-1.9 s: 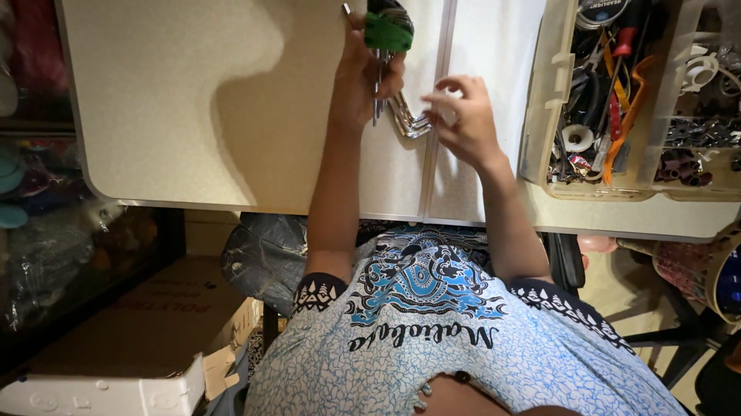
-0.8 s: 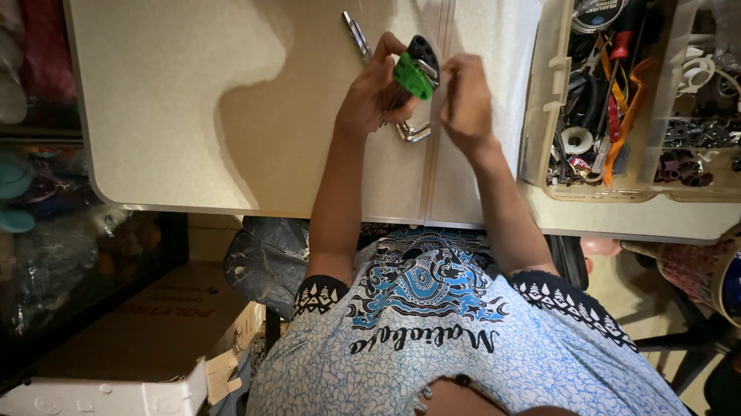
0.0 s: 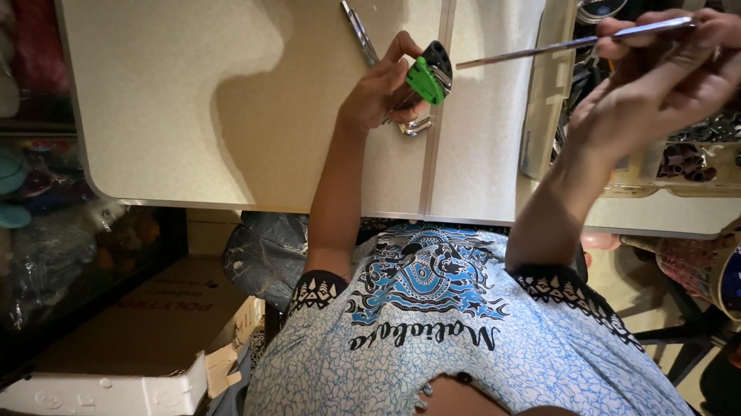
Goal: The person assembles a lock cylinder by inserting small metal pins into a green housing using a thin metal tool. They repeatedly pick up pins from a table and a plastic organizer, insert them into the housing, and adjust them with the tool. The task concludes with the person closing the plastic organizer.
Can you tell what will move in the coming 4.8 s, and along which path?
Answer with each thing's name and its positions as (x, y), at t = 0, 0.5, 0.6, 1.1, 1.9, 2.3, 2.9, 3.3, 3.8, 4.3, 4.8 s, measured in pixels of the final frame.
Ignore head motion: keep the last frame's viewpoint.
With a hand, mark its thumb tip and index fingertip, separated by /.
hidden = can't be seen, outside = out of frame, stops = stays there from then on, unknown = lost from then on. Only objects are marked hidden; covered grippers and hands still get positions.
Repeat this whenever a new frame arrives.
green and black hex key holder: (430, 75) (435, 86) (436, 85) (447, 99) (397, 44) (415, 63) (421, 70) (441, 84) (447, 100) (439, 75) (400, 41)
thin silver hex key: (579, 43) (569, 46) (562, 47) (508, 55) (393, 65) (406, 82) (408, 92) (423, 102) (426, 114) hidden hidden
long silver hex key: (373, 55) (373, 55) (373, 55) (373, 55) (373, 55) (369, 71) (499, 24) (570, 43) (573, 44) (427, 90) (396, 70)
thick long silver hex key: (372, 61) (372, 61) (372, 61) (372, 61) (372, 61) (372, 61) (372, 61) (372, 61) (372, 61) (372, 61) (388, 80)
left hand: (403, 62)/(414, 58) (410, 75)/(421, 73) (413, 77)/(424, 72) (426, 91)/(436, 88) (357, 41)/(390, 34) (376, 59)/(400, 50) (391, 59)/(421, 41) (416, 68)/(448, 54) (428, 82)/(469, 63) (408, 65)/(450, 35) (357, 38)/outside
right hand: (710, 37)/(691, 19) (682, 26)/(666, 20) (678, 24)/(658, 21) (565, 13)/(553, 19) (415, 118)/(418, 95) (422, 107)/(427, 98) (573, 42)/(563, 36) (701, 29)/(668, 21) (686, 11)/(698, 2) (497, 65)/(480, 54) (407, 126)/(411, 115)

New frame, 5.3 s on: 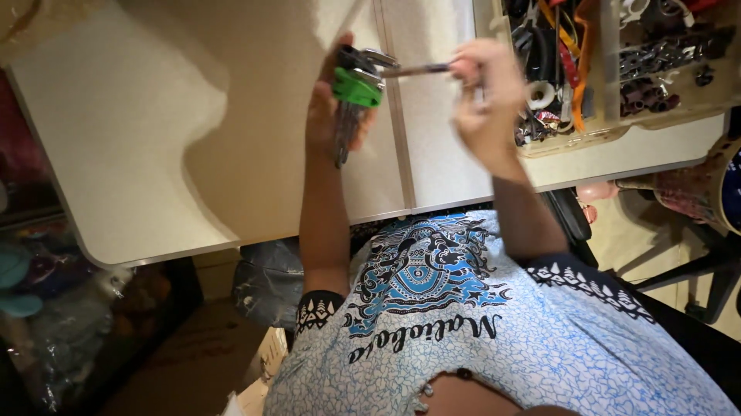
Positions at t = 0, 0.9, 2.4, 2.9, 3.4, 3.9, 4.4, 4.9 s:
green and black hex key holder: (358, 83) (444, 125) (536, 105) (490, 46) (509, 41) (501, 56) hidden hidden
thick long silver hex key: (426, 69) (598, 50) (541, 6) hidden hidden hidden hidden hidden
translucent plastic organizer box: (608, 64) (608, 64) (608, 64) (608, 64) outside outside outside outside
left hand: (318, 83)/(347, 33) (433, 96)/(470, 91) (536, 114)/(576, 60) (483, 52)/(525, 33) (522, 24)/outside (445, 8)/outside (500, 4)/outside (458, 9)/outside
right hand: (458, 55)/(459, 53) outside/(704, 19) (606, 113)/(636, 32) (671, 77)/(684, 77) (675, 62)/(708, 52) (714, 76)/outside (707, 63)/outside (581, 135)/(601, 100)

